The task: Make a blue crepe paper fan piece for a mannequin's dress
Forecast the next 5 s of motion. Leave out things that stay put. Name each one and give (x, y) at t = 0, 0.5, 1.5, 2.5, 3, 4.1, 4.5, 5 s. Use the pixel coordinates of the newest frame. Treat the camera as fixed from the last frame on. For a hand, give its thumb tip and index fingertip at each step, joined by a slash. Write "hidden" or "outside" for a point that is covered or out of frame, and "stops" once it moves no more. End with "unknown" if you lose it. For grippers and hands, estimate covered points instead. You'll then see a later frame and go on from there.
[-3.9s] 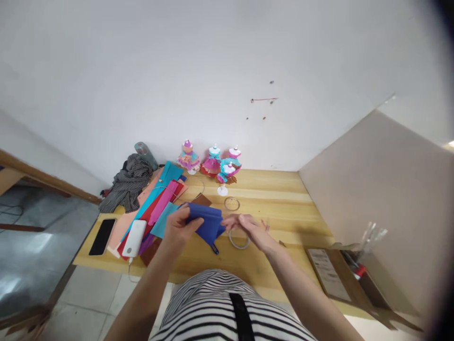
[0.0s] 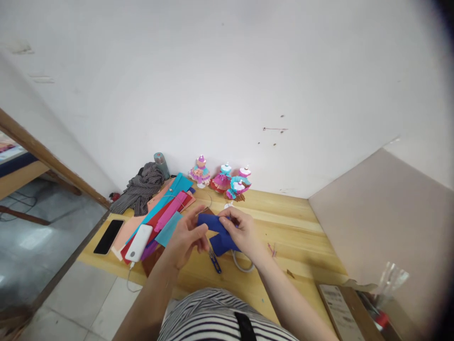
left hand: (209, 224)/(207, 208) (207, 217)/(204, 215) (210, 213)/(209, 215) (210, 212)/(206, 216) (209, 214)/(205, 217) (211, 217)/(208, 210) (209, 217)/(208, 213) (208, 220)/(206, 218)
right hand: (221, 217)/(218, 222) (219, 214)/(213, 216) (223, 214)/(226, 219) (226, 213)/(228, 220) (225, 214)/(229, 220) (229, 217)/(233, 217) (229, 220)/(229, 214) (229, 222)/(225, 222)

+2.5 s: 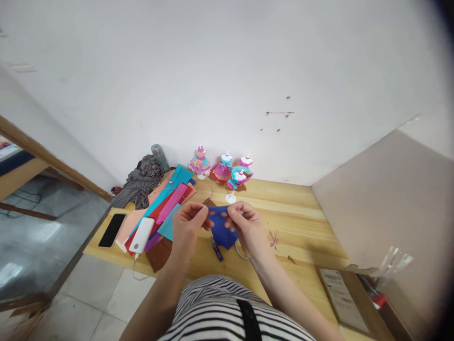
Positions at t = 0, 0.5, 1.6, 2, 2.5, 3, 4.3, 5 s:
left hand: (209, 207)/(206, 210) (208, 209)/(205, 212) (210, 212)/(207, 204) (208, 212)/(208, 208) (208, 214)/(206, 213) (210, 219)/(205, 218) stops
right hand: (227, 207)/(229, 214) (226, 208)/(230, 214) (230, 211)/(234, 210) (230, 214)/(230, 208) (230, 216)/(226, 216) (225, 219)/(228, 224) (229, 223)/(229, 227) (229, 225)/(227, 225)

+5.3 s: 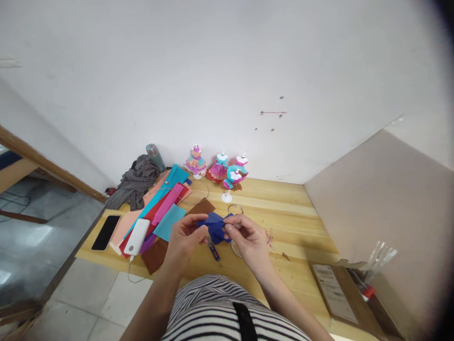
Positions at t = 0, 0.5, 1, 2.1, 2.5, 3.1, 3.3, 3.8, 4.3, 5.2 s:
blue crepe paper strip: (215, 226) (214, 220) (213, 222) (221, 222) stops
left hand: (208, 226)/(208, 219) (204, 226)/(205, 226) (205, 225)/(203, 228) (215, 217)/(213, 221) (212, 213)/(209, 198) (216, 216)/(217, 215) (215, 217)/(214, 218) (214, 216)/(210, 216) stops
right hand: (225, 225)/(224, 225) (221, 226)/(221, 227) (221, 227)/(222, 227) (235, 212)/(232, 213) (232, 221)/(228, 220) (237, 221)/(233, 220) (235, 221)/(232, 219) (235, 221)/(234, 220) (236, 221)/(237, 223) (234, 221)/(237, 223)

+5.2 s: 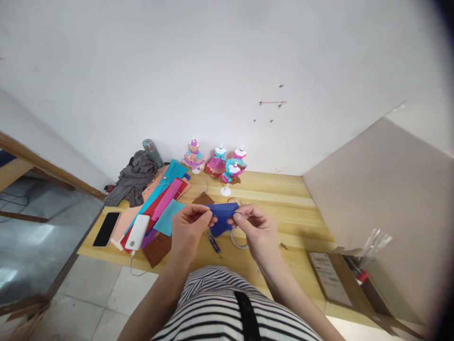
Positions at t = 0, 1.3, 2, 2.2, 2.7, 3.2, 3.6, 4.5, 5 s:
right hand: (233, 214)/(235, 216) (235, 217)/(239, 219) (240, 220)/(245, 220) (239, 222)/(244, 218) (241, 220)/(244, 222) (239, 220)/(245, 221) (239, 219)/(240, 213) (238, 217)/(237, 216) (238, 217)/(238, 216)

